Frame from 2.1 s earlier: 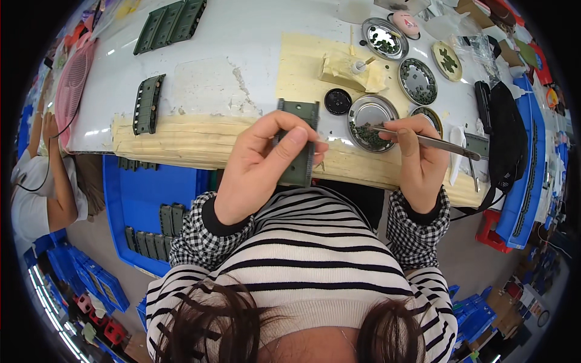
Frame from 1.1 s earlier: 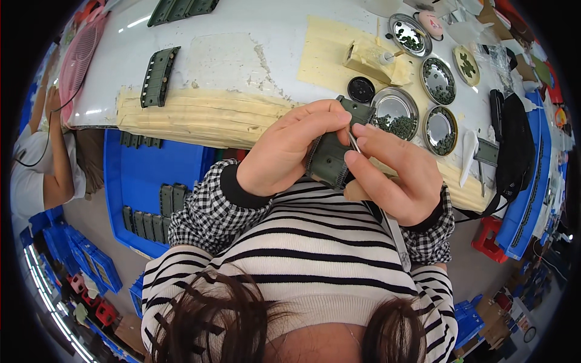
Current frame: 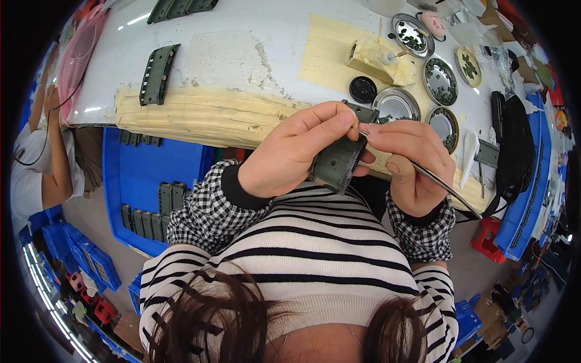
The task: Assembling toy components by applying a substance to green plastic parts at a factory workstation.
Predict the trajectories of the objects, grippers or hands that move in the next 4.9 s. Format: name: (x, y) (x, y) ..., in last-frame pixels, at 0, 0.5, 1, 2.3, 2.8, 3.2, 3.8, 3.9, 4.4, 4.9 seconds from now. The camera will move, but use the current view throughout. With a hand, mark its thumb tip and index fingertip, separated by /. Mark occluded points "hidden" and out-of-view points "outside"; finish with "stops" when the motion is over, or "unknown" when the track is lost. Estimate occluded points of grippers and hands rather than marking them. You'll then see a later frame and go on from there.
green toy tank hull: (343, 150) (303, 105) (296, 110) (307, 111) (308, 111) (312, 110) (318, 113) stops
metal tweezers: (423, 171) (420, 115) (445, 138) (422, 158) (418, 166) (415, 179) (417, 192) stops
left hand: (345, 110)/(357, 134) (310, 106)/(316, 71) (290, 96)/(299, 71) (303, 95)/(315, 80) (304, 96)/(314, 80) (305, 94)/(320, 74) (307, 95)/(331, 79) (308, 96)/(331, 80) stops
right hand: (374, 151)/(374, 132) (392, 98)/(385, 94) (413, 110)/(398, 105) (384, 139)/(375, 128) (380, 142)/(372, 130) (371, 161)/(372, 140) (369, 181)/(375, 163) (369, 181)/(375, 160) (369, 177)/(372, 156) (372, 173)/(373, 155)

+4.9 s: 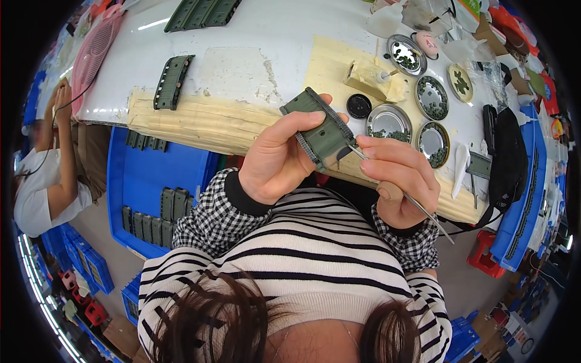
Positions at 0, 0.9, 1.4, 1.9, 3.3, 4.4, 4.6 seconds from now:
green toy tank hull: (318, 130) (311, 124) (346, 156) (345, 164) (312, 106) (318, 107) (319, 106)
metal tweezers: (405, 193) (425, 151) (421, 167) (414, 173) (409, 173) (391, 189) (391, 190)
left hand: (311, 113)/(330, 98) (320, 122)/(318, 87) (351, 134)/(350, 149) (340, 122)/(347, 149) (297, 102)/(300, 65) (304, 106)/(306, 64) (307, 106)/(308, 61)
right hand: (365, 180)/(365, 162) (402, 136)/(400, 133) (378, 154)/(372, 143) (373, 162)/(369, 145) (373, 155)/(363, 147) (342, 166)/(345, 148) (343, 168)/(348, 148)

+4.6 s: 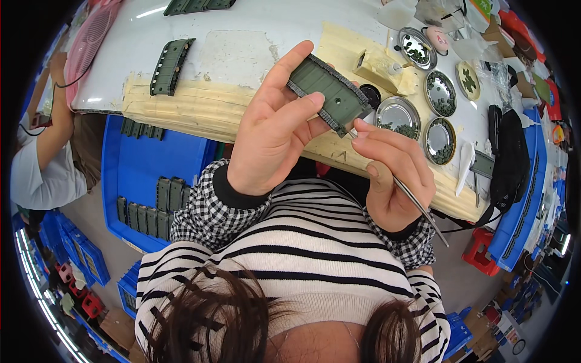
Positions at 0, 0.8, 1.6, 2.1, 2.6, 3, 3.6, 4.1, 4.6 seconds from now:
green toy tank hull: (329, 94) (331, 95) (317, 65) (325, 69) (333, 79) (333, 80) (333, 81) (342, 78) (350, 94)
metal tweezers: (402, 186) (403, 190) (414, 158) (418, 154) (428, 179) (424, 179) (420, 180) (461, 164) (397, 121)
left hand: (317, 94)/(318, 47) (317, 93)/(320, 46) (276, 43)/(324, 49) (285, 48)/(333, 57) (293, 55)/(306, 29) unknown
right hand: (353, 161)/(359, 140) (351, 164)/(360, 142) (397, 138)/(386, 117) (382, 134)/(394, 104) (385, 153)/(395, 124) (374, 154)/(385, 123) (370, 153)/(379, 121) (444, 152)/(436, 109) (362, 107)/(376, 73)

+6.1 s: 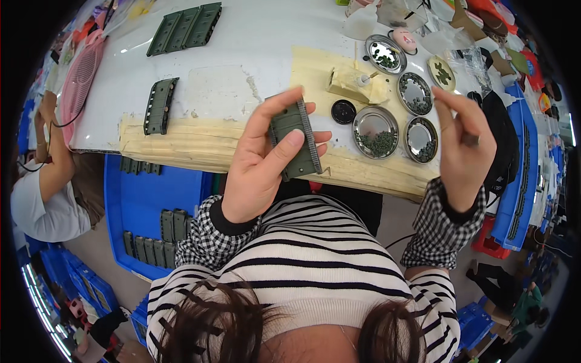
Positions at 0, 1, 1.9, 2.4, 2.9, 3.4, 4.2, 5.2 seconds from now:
green toy tank hull: (294, 134) (300, 141) (320, 149) (321, 151) (323, 157) (324, 158) (325, 159) (317, 147)
metal tweezers: (459, 127) (377, 184) (359, 181) (356, 187) (443, 162) (446, 161) (449, 146) (376, 196)
left hand: (295, 130)/(297, 92) (316, 144)/(323, 117) (322, 164)/(317, 109) (321, 163)/(316, 111) (330, 162)/(331, 118) unknown
right hand: (439, 106)/(439, 90) (341, 150)/(342, 139) (355, 139)/(354, 125) (353, 150)/(348, 128) (430, 153)/(434, 145) (430, 153)/(435, 146) (434, 136)/(439, 134) (341, 158)/(342, 147)

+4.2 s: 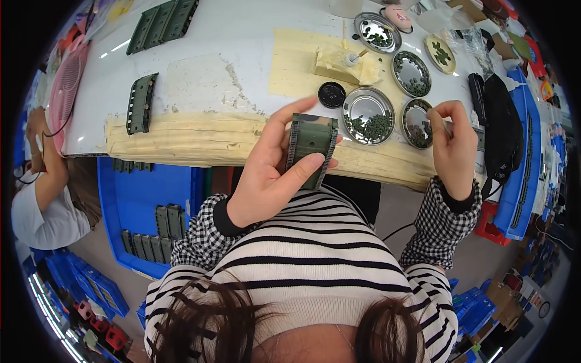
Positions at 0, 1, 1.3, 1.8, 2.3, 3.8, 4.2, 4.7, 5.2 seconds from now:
green toy tank hull: (311, 148) (302, 135) (303, 141) (303, 150) (304, 146) (300, 163) (299, 162) (285, 133) (292, 143)
metal tweezers: (449, 130) (368, 187) (391, 166) (350, 185) (348, 190) (411, 128) (413, 122) (404, 126) (395, 129)
left hand: (318, 155)/(313, 102) (308, 139)/(312, 143) (309, 145)/(297, 93) (304, 154)/(309, 96) (306, 152)/(305, 93) (286, 121)/(328, 113) (280, 119)/(324, 111) (298, 145)/(299, 88) (305, 153)/(317, 103)
right hand: (432, 119)/(438, 117) (329, 146)/(328, 135) (341, 138)/(345, 124) (322, 133)/(322, 118) (323, 143)/(312, 121) (364, 94)/(356, 87) (377, 82)/(366, 77) (385, 63)/(388, 57) (339, 92)/(342, 86)

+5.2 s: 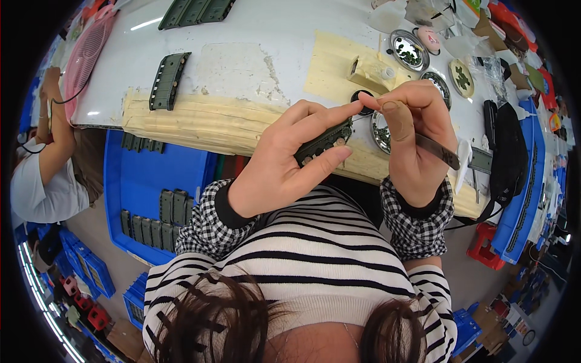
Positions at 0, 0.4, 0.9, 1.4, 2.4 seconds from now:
green toy tank hull: (325, 142) (323, 137) (330, 129) (329, 134) (345, 132)
metal tweezers: (425, 143) (444, 127) (425, 129) (393, 180) (382, 205)
left hand: (336, 153)/(355, 108) (337, 150)/(349, 102) (302, 120)/(342, 100) (286, 101)/(344, 106) (325, 129)/(359, 116)
right hand: (381, 102)/(383, 97) (407, 81)/(408, 77) (392, 101)/(397, 75) (352, 146)/(360, 112) (349, 160)/(343, 133)

